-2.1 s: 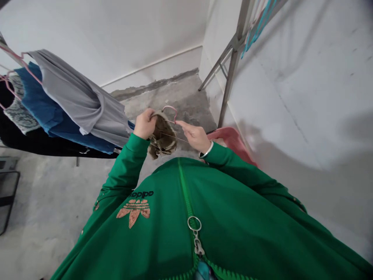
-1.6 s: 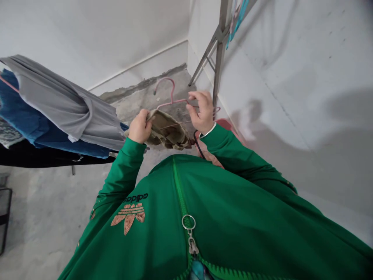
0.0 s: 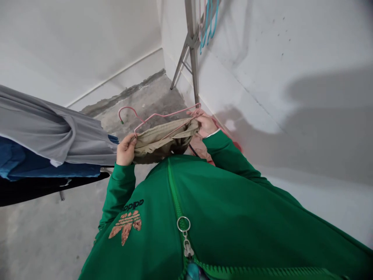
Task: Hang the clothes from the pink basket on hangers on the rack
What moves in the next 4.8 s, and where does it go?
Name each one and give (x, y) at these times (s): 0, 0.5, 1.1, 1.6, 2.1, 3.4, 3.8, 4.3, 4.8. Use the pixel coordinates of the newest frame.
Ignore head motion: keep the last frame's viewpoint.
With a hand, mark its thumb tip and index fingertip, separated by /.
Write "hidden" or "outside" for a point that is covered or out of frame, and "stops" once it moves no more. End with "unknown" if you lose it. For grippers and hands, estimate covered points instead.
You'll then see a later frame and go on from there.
olive green top: (163, 140) (160, 143) (153, 144) (156, 143) (150, 140) (150, 148) (150, 146) (154, 142) (157, 133)
pink wire hanger: (153, 123) (145, 131) (141, 131) (144, 131) (125, 130) (129, 139) (137, 137) (144, 126) (159, 105)
left hand: (136, 138)/(138, 135) (130, 139)/(133, 135) (122, 139)/(126, 134) (130, 139)/(133, 136) (120, 137)/(122, 131) (123, 143)/(127, 140) (129, 139)/(133, 133) (123, 149)/(126, 143) (107, 140)/(110, 136)
right hand: (192, 117)/(190, 114) (190, 113)/(183, 110) (181, 121)/(179, 116) (183, 120)/(178, 114) (183, 120)/(179, 118) (178, 134)/(173, 131) (169, 131)/(168, 133) (178, 121)/(175, 123) (192, 107)/(189, 109)

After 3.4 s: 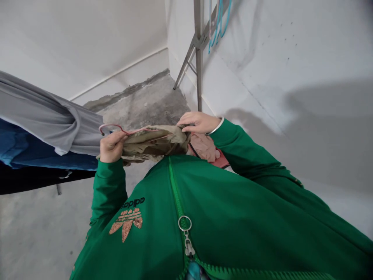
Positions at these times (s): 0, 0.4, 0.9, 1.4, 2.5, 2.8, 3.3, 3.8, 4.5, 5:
olive green top: (153, 142) (153, 141) (158, 138) (161, 128) (151, 133) (152, 133) (152, 141) (156, 148) (155, 142) hidden
pink wire hanger: (133, 132) (140, 131) (148, 121) (164, 101) (148, 105) (151, 106) (151, 116) (151, 116) (135, 114) hidden
left hand: (127, 136)/(131, 134) (133, 132)/(137, 127) (126, 143)/(129, 137) (111, 133)/(113, 129) (125, 123)/(124, 124) (127, 129)/(130, 131) (129, 135)/(126, 125) (138, 140)/(132, 131) (116, 136)/(112, 126) (117, 159)/(121, 154)
right hand: (181, 130)/(176, 128) (173, 127)/(171, 129) (182, 117)/(179, 120) (198, 104)/(195, 106) (174, 109)/(181, 105) (171, 102)/(172, 102) (145, 113)/(154, 119) (146, 114)/(160, 121) (176, 119)/(178, 125) unknown

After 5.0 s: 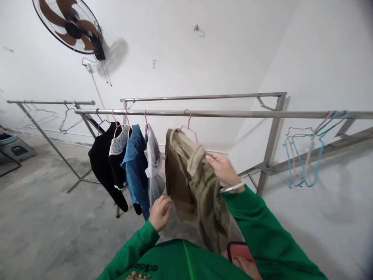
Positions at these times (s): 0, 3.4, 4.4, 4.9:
white lace top: hidden (253, 247) (214, 194) (204, 207)
left hand: (170, 205)/(174, 203) (226, 235)/(222, 218) (178, 169)/(179, 171) (191, 173)/(194, 174)

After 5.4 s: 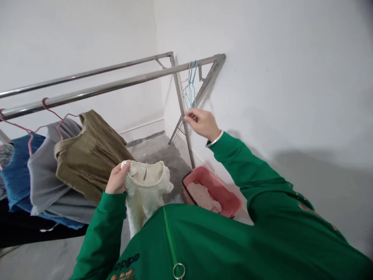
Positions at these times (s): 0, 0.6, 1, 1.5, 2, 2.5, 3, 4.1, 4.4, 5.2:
white lace top: (146, 191) (143, 191) (138, 188) (139, 172) (147, 180) (149, 180) (134, 179) (146, 179) (147, 177) (159, 176)
pale pink hanger: (186, 87) (189, 86) (185, 100) (170, 157) (163, 164) (159, 155) (146, 152) (146, 157) (145, 156) (151, 155)
left hand: (133, 162)/(132, 164) (129, 164)/(128, 169) (124, 158)/(123, 161) (127, 152)/(127, 154) (142, 160)/(141, 164) (136, 162)/(136, 162) (118, 161)/(115, 166) (121, 164)/(113, 172) (128, 164)/(121, 168) (136, 169)/(132, 169)
right hand: (183, 119)/(183, 119) (194, 99)/(194, 100) (193, 126)/(193, 127) (188, 156)/(183, 155) (171, 163)/(166, 166) (169, 169)/(163, 166) (162, 176)/(157, 172) (176, 162)/(171, 153) (170, 157)/(169, 156) (178, 150)/(177, 150)

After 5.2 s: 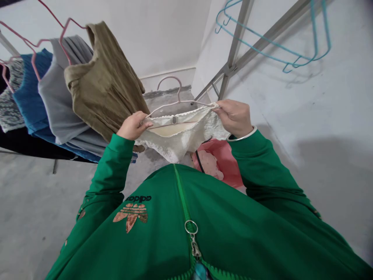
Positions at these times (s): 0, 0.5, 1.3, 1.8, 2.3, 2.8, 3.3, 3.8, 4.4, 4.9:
white lace top: (175, 136) (173, 135) (175, 115) (120, 89) (117, 95) (118, 85) (133, 83) stops
pale pink hanger: (178, 107) (180, 107) (162, 39) (98, 5) (97, 21) (92, 16) hidden hidden hidden hidden
left hand: (152, 122)/(148, 122) (145, 111)/(140, 117) (146, 136)/(148, 133) (136, 143)/(137, 142) (140, 144)/(142, 142) (150, 145)/(152, 144) (175, 158)/(175, 158) (183, 172)/(183, 174) (181, 171)/(181, 172) (192, 158)/(192, 159)
right hand: (212, 110)/(208, 109) (215, 121)/(210, 118) (190, 82)/(194, 88) (126, 60)/(138, 69) (122, 70)/(131, 80) (119, 72)/(127, 83) unknown

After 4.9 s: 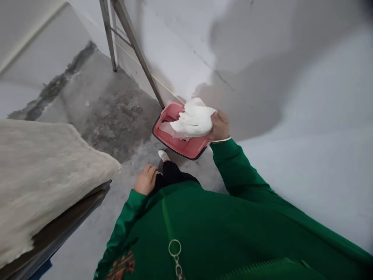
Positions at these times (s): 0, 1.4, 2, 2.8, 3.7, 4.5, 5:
plain white garment: (194, 119) (83, 225) (138, 250) (116, 195) (124, 202) (113, 244) (85, 239)
left hand: (156, 171)/(157, 168) outside/(14, 236) (102, 196)/(107, 193) (18, 234)/(18, 232) (69, 222)/(70, 219) (66, 256)/(88, 228) outside/(40, 221)
right hand: (214, 113)/(201, 112) (94, 206)/(79, 199) (96, 254)/(99, 244) (157, 136)/(148, 138) (150, 156)/(151, 159) unknown

